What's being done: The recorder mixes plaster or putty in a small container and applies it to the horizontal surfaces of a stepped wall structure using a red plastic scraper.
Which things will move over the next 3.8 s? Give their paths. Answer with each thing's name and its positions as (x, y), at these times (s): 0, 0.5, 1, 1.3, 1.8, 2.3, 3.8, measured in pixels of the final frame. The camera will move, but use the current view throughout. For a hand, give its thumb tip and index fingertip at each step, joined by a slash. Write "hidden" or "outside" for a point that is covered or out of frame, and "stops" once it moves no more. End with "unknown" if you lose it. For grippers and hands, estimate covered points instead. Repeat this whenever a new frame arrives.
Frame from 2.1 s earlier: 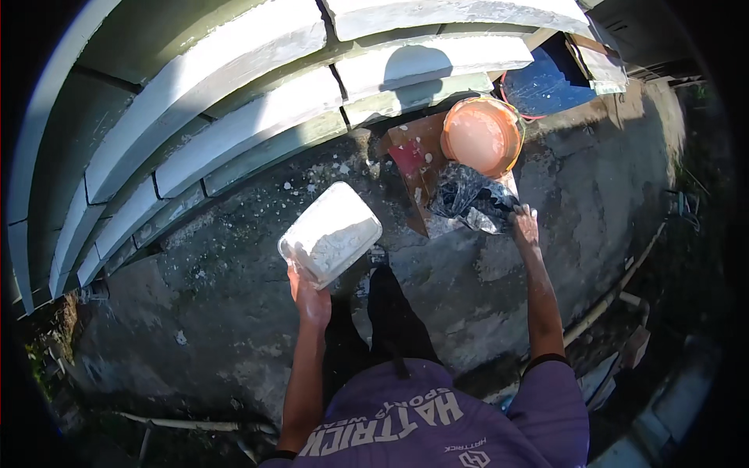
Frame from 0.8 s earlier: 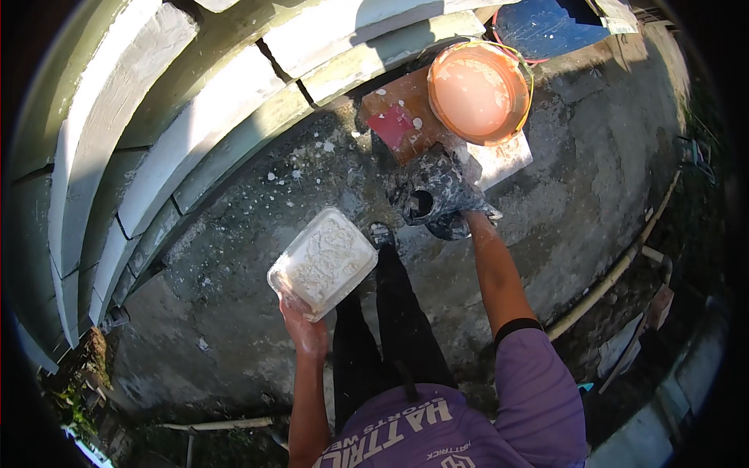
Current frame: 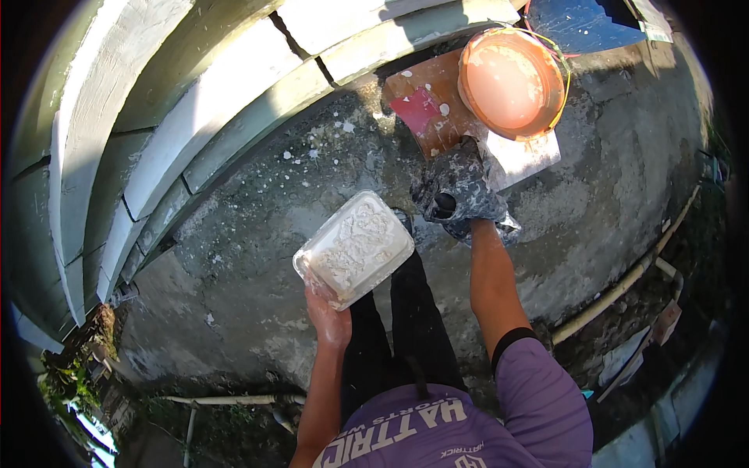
clear plastic tub of white putty: (353, 249) (351, 236) (357, 231) (358, 227) (356, 230) (351, 237) hidden
black plastic bag of plaster powder: (461, 192) (457, 193) (462, 191) (466, 199) (461, 200) (455, 203) (445, 200)
left hand: (306, 282)/(314, 261) (305, 270)/(318, 247) (306, 266)/(315, 244) (306, 263)/(320, 240) (307, 266)/(316, 244) (308, 270)/(312, 250) unknown
right hand: (467, 178)/(471, 175) (451, 184)/(453, 179) (459, 181)/(460, 175) (462, 198)/(462, 191) (453, 207)/(452, 199) (452, 209)/(451, 201) (449, 203)/(449, 195)

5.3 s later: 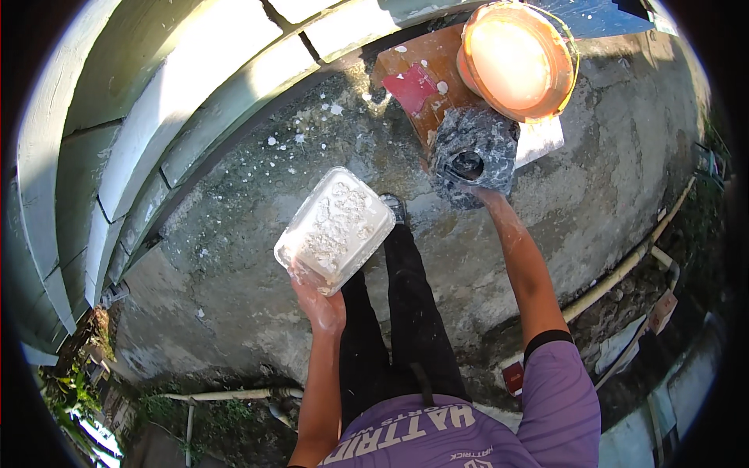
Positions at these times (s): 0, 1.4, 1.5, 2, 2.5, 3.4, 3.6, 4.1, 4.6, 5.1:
clear plastic tub of white putty: (335, 230) (338, 228) (338, 228) (335, 230) (338, 229) (321, 273) (306, 309) (253, 427) (252, 425) (244, 420)
left hand: (289, 271)/(298, 247) (293, 266)/(303, 243) (293, 266)/(303, 243) (290, 267)/(300, 244) (294, 265)/(302, 242) (272, 309)/(290, 278) (256, 336)/(271, 306) (217, 419)/(223, 402) (215, 418)/(221, 400) (209, 415)/(217, 395)
right hand: (455, 185)/(466, 157) (454, 183)/(464, 162) (453, 184)/(463, 162) (443, 173)/(454, 155) (439, 171)/(454, 154) (440, 225)/(440, 213) (440, 297)/(436, 280) (228, 446)/(210, 438) (226, 445)/(207, 439) outside

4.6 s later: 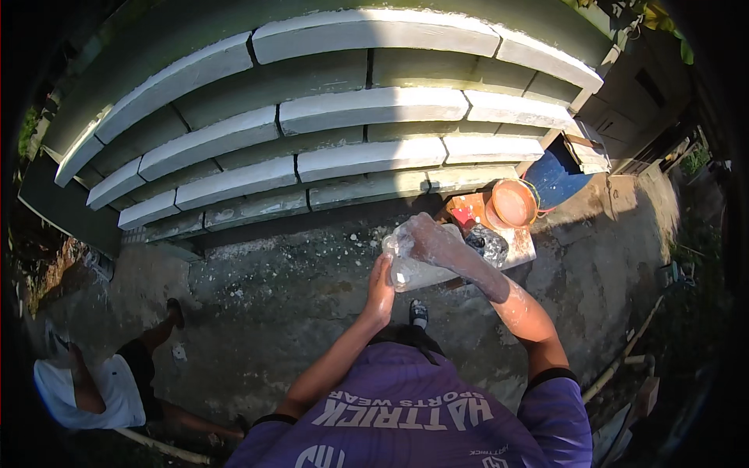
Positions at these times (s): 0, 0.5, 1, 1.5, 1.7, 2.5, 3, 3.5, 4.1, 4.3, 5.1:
clear plastic tub of white putty: (419, 262) (420, 253) (406, 260) (371, 277) (360, 276) (330, 296) (271, 324) (201, 354) (133, 345) (122, 342) (110, 301)
red plastic scraper: (461, 215) (461, 215) (461, 215) (461, 215) (461, 215) (453, 203) (332, 240) (205, 294) (104, 332) (100, 342) (90, 296)
left hand: (384, 259)/(394, 252) (378, 257)/(391, 251) (369, 267)/(382, 259) (352, 287)/(354, 279) (352, 283)/(347, 279) (313, 313)/(311, 308) (245, 352)/(252, 340) (196, 382)/(199, 371) (126, 364)/(131, 356) (116, 360)/(121, 352) (98, 310)/(106, 306)
right hand: (411, 252)/(405, 238) (421, 267)/(411, 247) (445, 275)/(440, 260) (461, 244)/(461, 235) (456, 234)/(460, 225) (465, 211)/(464, 206) (351, 230)/(339, 223) (204, 284)/(204, 281) (110, 326)/(103, 328) (106, 337)/(99, 338) (92, 292)/(95, 277)

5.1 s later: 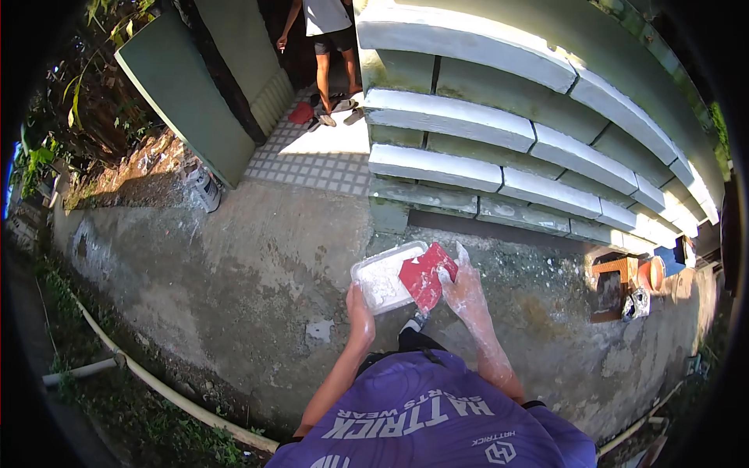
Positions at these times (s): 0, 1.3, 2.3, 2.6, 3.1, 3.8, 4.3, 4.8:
clear plastic tub of white putty: (391, 277) (433, 236) (440, 240) (442, 242) (441, 244) (446, 247) stops
red plastic scraper: (427, 275) (438, 213) (437, 228) (439, 230) (439, 231) (449, 231) (462, 234) (462, 235)
left hand: (350, 287)/(358, 280) (400, 211)/(405, 213) (409, 217)/(413, 219) (411, 219)/(420, 223) (411, 221)/(418, 224) (416, 225)/(419, 227) (421, 223)/(426, 227) (421, 227)/(425, 229)
right hand: (446, 269)/(457, 245) (454, 237)/(447, 214) (452, 245)/(447, 220) (460, 245)/(452, 223) (458, 250)/(451, 226) (461, 252)/(456, 229) (472, 252)/(471, 233) (466, 255)/(466, 232)

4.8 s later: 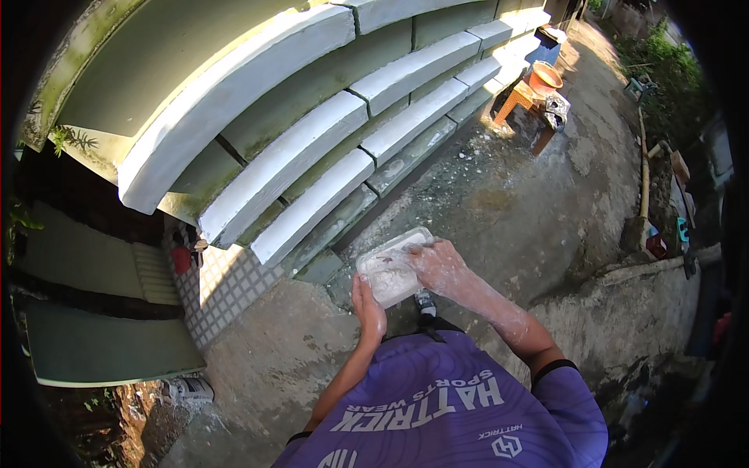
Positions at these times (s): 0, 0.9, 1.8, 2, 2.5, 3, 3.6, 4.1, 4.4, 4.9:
clear plastic tub of white putty: (396, 268) (388, 265) (401, 268) (397, 269) (403, 272) (413, 264) (443, 234) (453, 210) (452, 200) (437, 181)
red plastic scraper: (396, 259) (387, 270) (402, 289) (394, 268) (400, 287) (409, 264) (447, 230) (464, 181) (460, 194) (443, 150)
left hand: (358, 281)/(361, 273) (354, 291)/(354, 281) (361, 287)/(362, 279) (360, 286)/(360, 279) (360, 289)/(365, 280) (372, 276)/(374, 269) (401, 245)/(399, 240) (423, 218)/(418, 216) (417, 204)/(414, 205) (401, 180)/(401, 182)
right hand: (417, 271)/(397, 256) (418, 280)/(399, 266) (431, 291)/(406, 280) (422, 274)/(401, 262) (427, 294)/(405, 278) (437, 273)/(420, 255) (473, 244)/(458, 223) (487, 192)/(474, 174) (482, 209)/(468, 186) (466, 167)/(452, 147)

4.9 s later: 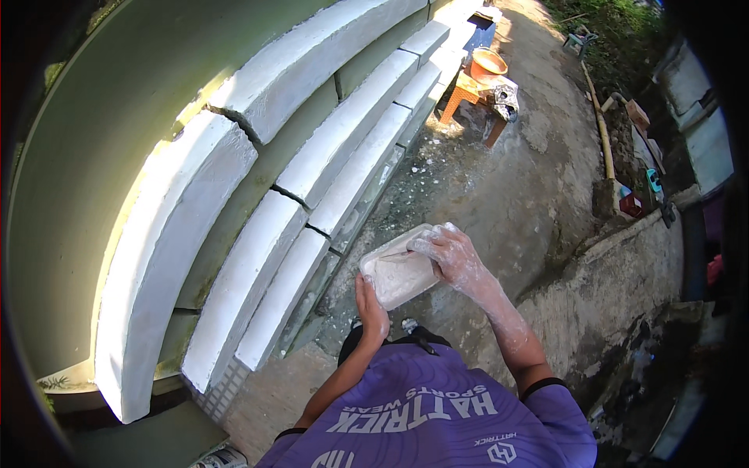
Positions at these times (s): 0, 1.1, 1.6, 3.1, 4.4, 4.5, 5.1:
clear plastic tub of white putty: (403, 267) (393, 254) (402, 243) (398, 248) (388, 251) stops
red plastic scraper: (405, 252) (399, 267) (397, 241) (397, 259) (397, 244) (400, 235) (401, 242)
left hand: (364, 282)/(363, 273) (353, 259)/(359, 253) (359, 251)/(362, 246) (352, 259)/(352, 252) stops
right hand: (434, 263)/(415, 247) (423, 284)/(405, 261) (430, 257)/(411, 234) (424, 265)/(403, 248) (423, 258)/(405, 236) (425, 249)/(407, 229) (428, 259)/(409, 238)

